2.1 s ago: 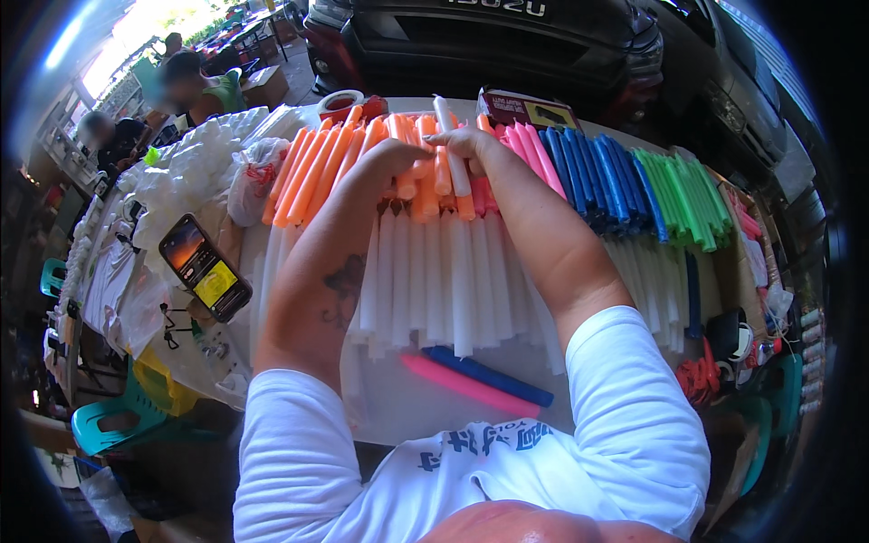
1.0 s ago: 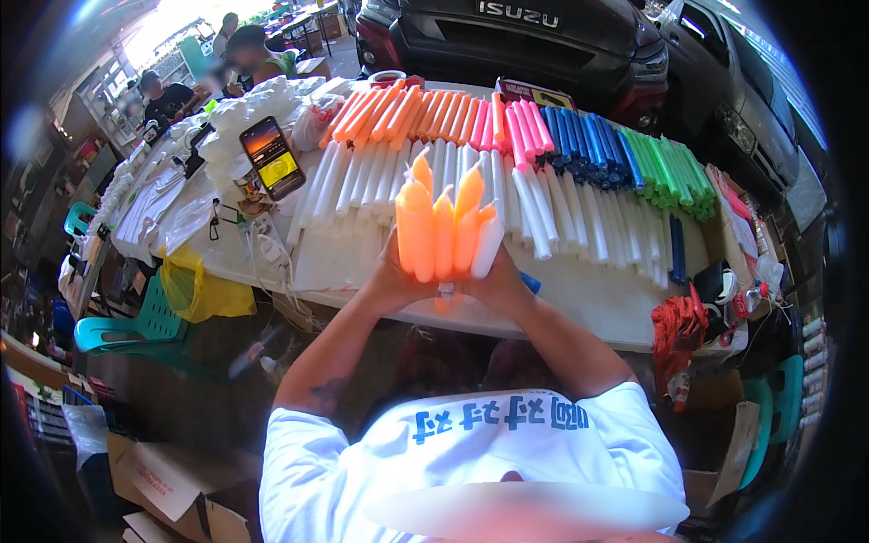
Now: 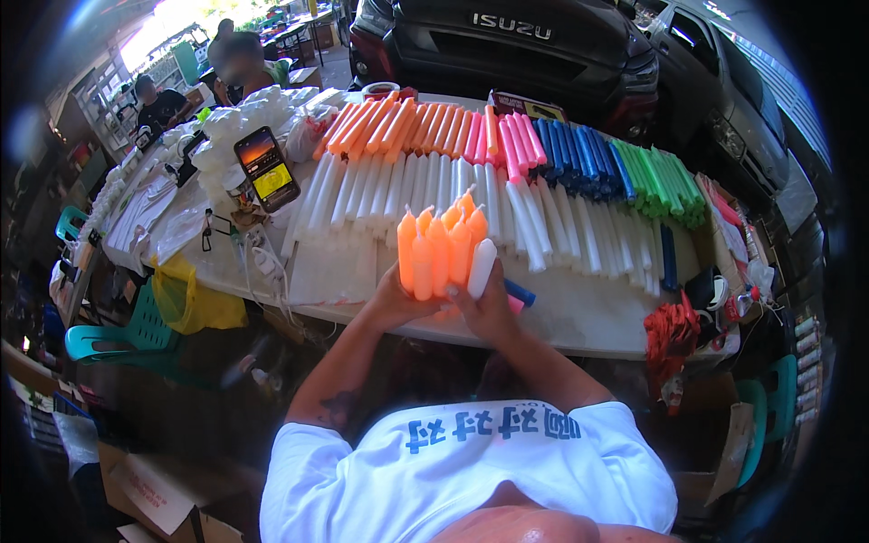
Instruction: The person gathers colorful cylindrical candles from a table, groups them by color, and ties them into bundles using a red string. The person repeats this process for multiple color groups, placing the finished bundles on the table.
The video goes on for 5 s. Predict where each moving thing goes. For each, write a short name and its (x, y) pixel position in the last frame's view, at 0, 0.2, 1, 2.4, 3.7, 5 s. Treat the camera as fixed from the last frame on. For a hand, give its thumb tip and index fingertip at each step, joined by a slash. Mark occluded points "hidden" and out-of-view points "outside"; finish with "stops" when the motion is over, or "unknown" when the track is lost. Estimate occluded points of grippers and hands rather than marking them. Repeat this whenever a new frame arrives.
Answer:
bunch of orange candles: (437, 252) (434, 233) (426, 131) (414, 129) stops
white candle: (481, 269) (471, 241) (457, 139) (573, 142) (645, 314) (498, 274)
orange candle: hidden hidden hidden (441, 289) (450, 290) (441, 307)
pink candle: (515, 304) (515, 304) (515, 304) (515, 304) (515, 304) (462, 311)
blue candle: (517, 292) (517, 292) (517, 292) (517, 292) (517, 292) (479, 312)
green candle: hidden hidden hidden hidden (633, 303) (483, 287)
left hand: (446, 302)/(441, 259) (448, 279)/(442, 241) (441, 124)/(427, 127) (435, 290)/(409, 274) (433, 295)/(417, 261) (479, 316)/(462, 290)
right hand: (447, 286)/(472, 242) (454, 267)/(478, 233) (441, 121)/(451, 117) (571, 168)/(580, 163) (606, 317)/(607, 307) (484, 322)/(483, 287)

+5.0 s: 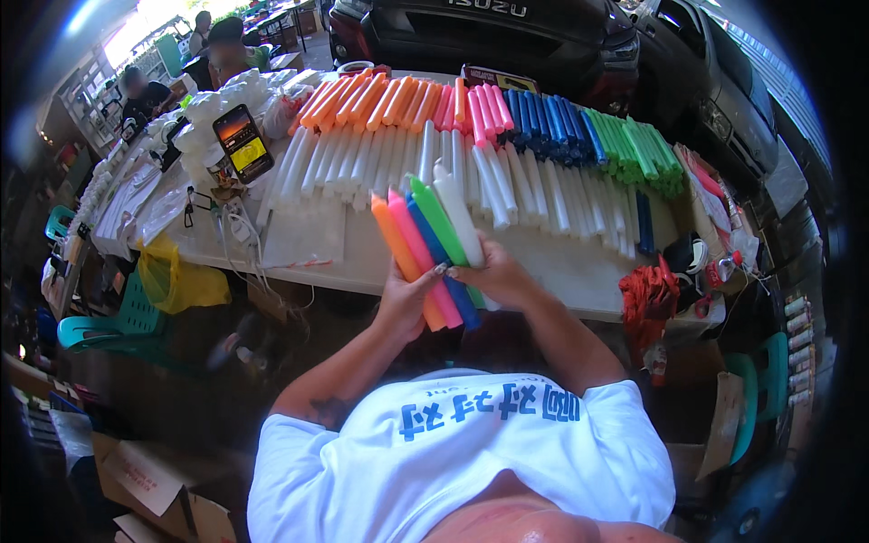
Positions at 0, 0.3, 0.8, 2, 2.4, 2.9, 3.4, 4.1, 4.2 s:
white candle: (460, 224) (507, 202) (512, 223) (513, 225) (506, 226) (520, 221) hidden hidden hidden
orange candle: (405, 258) (424, 196) (435, 214) (455, 220) (478, 222) (485, 215) (528, 243) stops
pink candle: (422, 258) (446, 197) (456, 213) (469, 194) (475, 191) (496, 179) (518, 233) stops
blue candle: (441, 261) (465, 202) (475, 214) (483, 209) (492, 215) (504, 219) (541, 249) stops
green candle: (445, 238) (486, 201) (494, 219) (501, 213) (524, 187) (518, 179) hidden hidden hidden
left hand: (442, 265)/(426, 241) (461, 239)/(449, 200) (464, 248)/(466, 229) (476, 261)/(470, 215) (493, 277)/(476, 209) (489, 282)/(478, 204) (329, 244)/(314, 217) (308, 231)/(303, 221) (306, 230)/(302, 220)
right hand: (447, 272)/(447, 238) (469, 245)/(474, 210) (470, 255)/(472, 231) (466, 254)/(474, 226) (459, 258)/(487, 206) (466, 254)/(476, 220) (528, 258)/(510, 222) stops

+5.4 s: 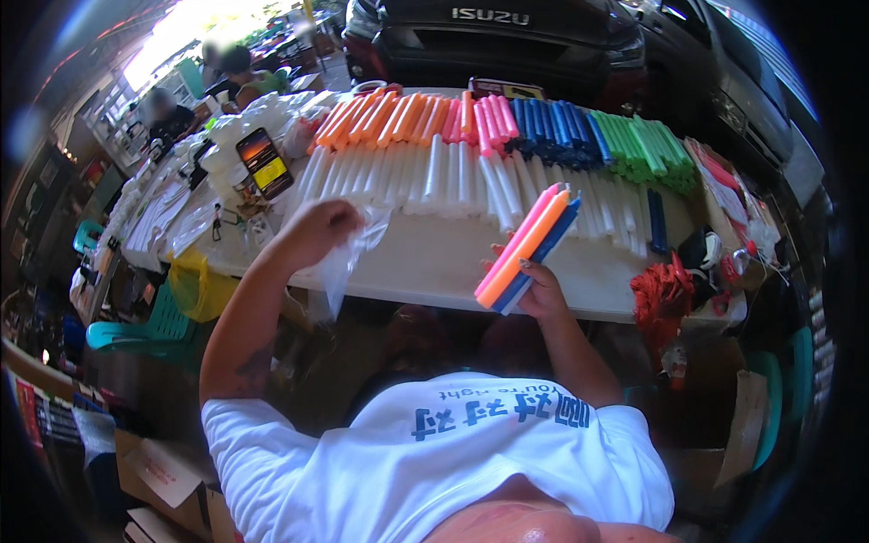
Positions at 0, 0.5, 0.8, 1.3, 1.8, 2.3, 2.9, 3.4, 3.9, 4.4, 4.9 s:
white candle: (530, 278) hidden hidden hidden hidden (513, 317) (516, 262) (508, 250) stops
orange candle: (524, 248) (505, 264) (505, 267) (474, 288) (501, 293) (478, 316) (455, 262) (466, 263) stops
pink candle: (516, 242) (494, 255) (491, 260) (450, 282) (479, 288) (455, 289) (495, 285) (476, 280) stops
blue candle: (539, 254) (525, 264) (528, 269) (502, 276) (526, 272) (491, 292) (453, 246) stops
green candle: hidden hidden hidden hidden hidden hidden (527, 277) (508, 265) (479, 260) stops
clear plastic bag: (348, 254) (356, 133) (384, 152) (474, 128) (465, 143) (455, 231) (440, 255) (457, 262) stops
left hand: (361, 225)/(357, 227) (333, 164)/(365, 142) (389, 182)/(393, 155) (491, 185)/(502, 149) (465, 216)/(486, 168) (439, 276)/(488, 236) (495, 289)/(486, 235) (477, 301)/(471, 230) (471, 309)/(457, 236) (469, 310)/(457, 240) (469, 308)/(459, 244)
right hand: (524, 264)/(510, 236) (514, 279)/(485, 249) (516, 283)/(479, 249) (491, 317)/(422, 277) (521, 311)/(461, 283) (480, 287)/(448, 293) (570, 232)/(544, 231) (533, 256)/(531, 243) (520, 291)/(523, 270) (520, 276)/(527, 259) (526, 253)/(526, 238)

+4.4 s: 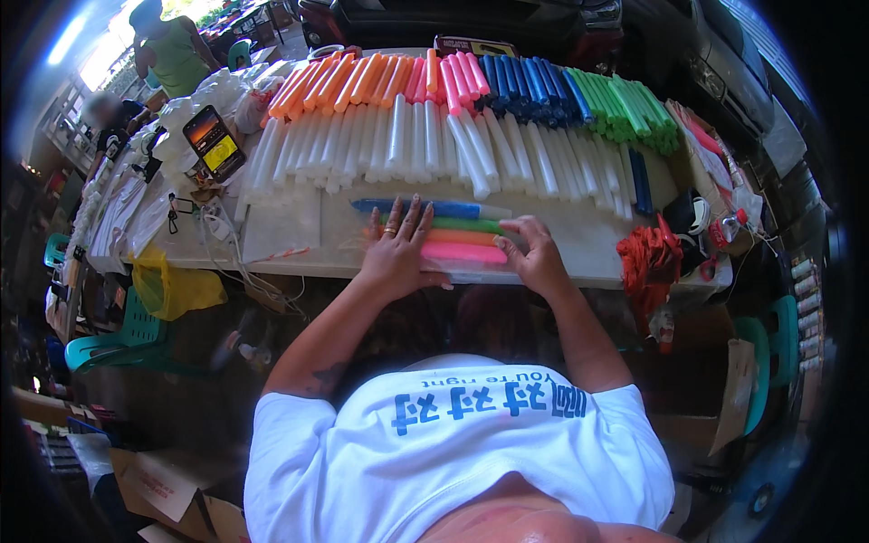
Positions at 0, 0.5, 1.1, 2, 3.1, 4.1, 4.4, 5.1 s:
white candle: (483, 213) (482, 212) (469, 212) (462, 230) (414, 234) (420, 227) stops
orange candle: (441, 236) (437, 239) (442, 240) (435, 240) (420, 246) stops
pink candle: (445, 252) (445, 255) (447, 259) (446, 259) (423, 261) stops
green candle: (451, 224) (451, 227) (456, 229) (434, 214) (421, 216) stops
left hand: (445, 283)/(427, 207) (445, 280)/(430, 211) (446, 282)/(427, 205) (453, 271)/(461, 231) (455, 276)/(472, 245) (433, 284)/(452, 254) (420, 282)/(437, 250) (427, 278)/(436, 263)
right hand: (499, 243)/(505, 224) (503, 217)/(503, 201) (539, 225)/(533, 217) (527, 246)/(529, 221) (530, 192)/(516, 179) (493, 233)/(492, 209) (493, 234)/(488, 205) (521, 247)/(524, 239)

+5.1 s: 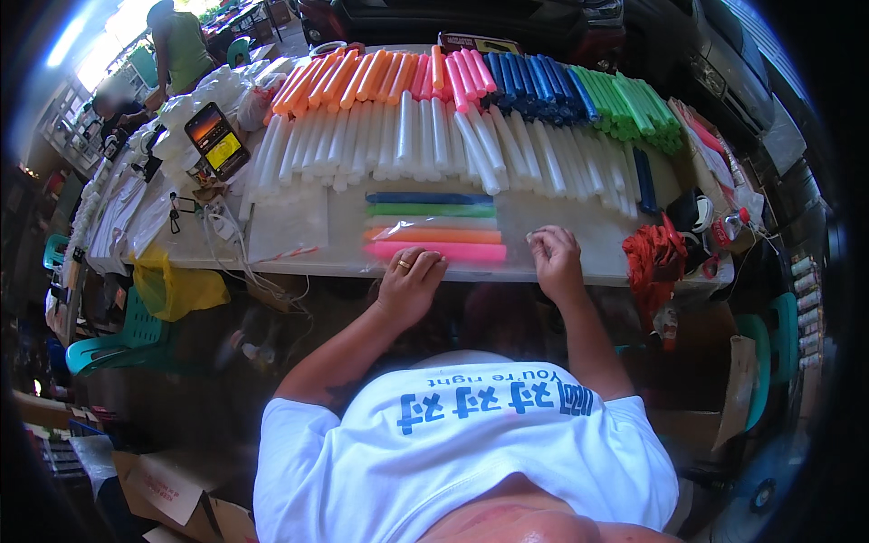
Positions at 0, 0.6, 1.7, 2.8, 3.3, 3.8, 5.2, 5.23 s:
left hand: (437, 276)/(445, 261) (438, 277)/(451, 265) (428, 273)/(443, 265) (436, 276)/(446, 266) (331, 275)/(335, 257) (432, 251)/(433, 242) (439, 248)/(433, 240) (440, 247)/(434, 239)
right hand: (529, 245)/(532, 237) (521, 259)/(507, 247) (654, 302)/(671, 297) (467, 277)/(465, 265) (480, 264)/(473, 261) (488, 257)/(495, 252) (540, 258)/(539, 255) (522, 256)/(524, 250)

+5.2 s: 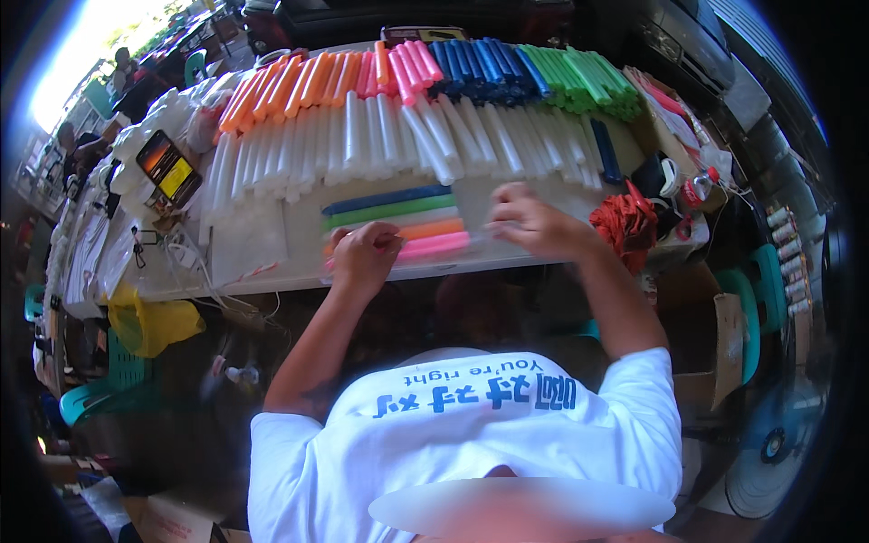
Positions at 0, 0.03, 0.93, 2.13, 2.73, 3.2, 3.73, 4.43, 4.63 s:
left hand: (400, 242)/(392, 234) (400, 240)/(393, 232) (328, 253)/(319, 261) (321, 250)/(309, 264) (329, 251)/(315, 263) stops
right hand: (504, 237)/(502, 234) (485, 238)/(487, 232) (442, 222)/(457, 207) (677, 197)/(669, 209) (678, 223)/(675, 224) (386, 250)/(400, 233) (631, 191)/(639, 192) (674, 216)/(673, 214) (679, 217)/(678, 216)

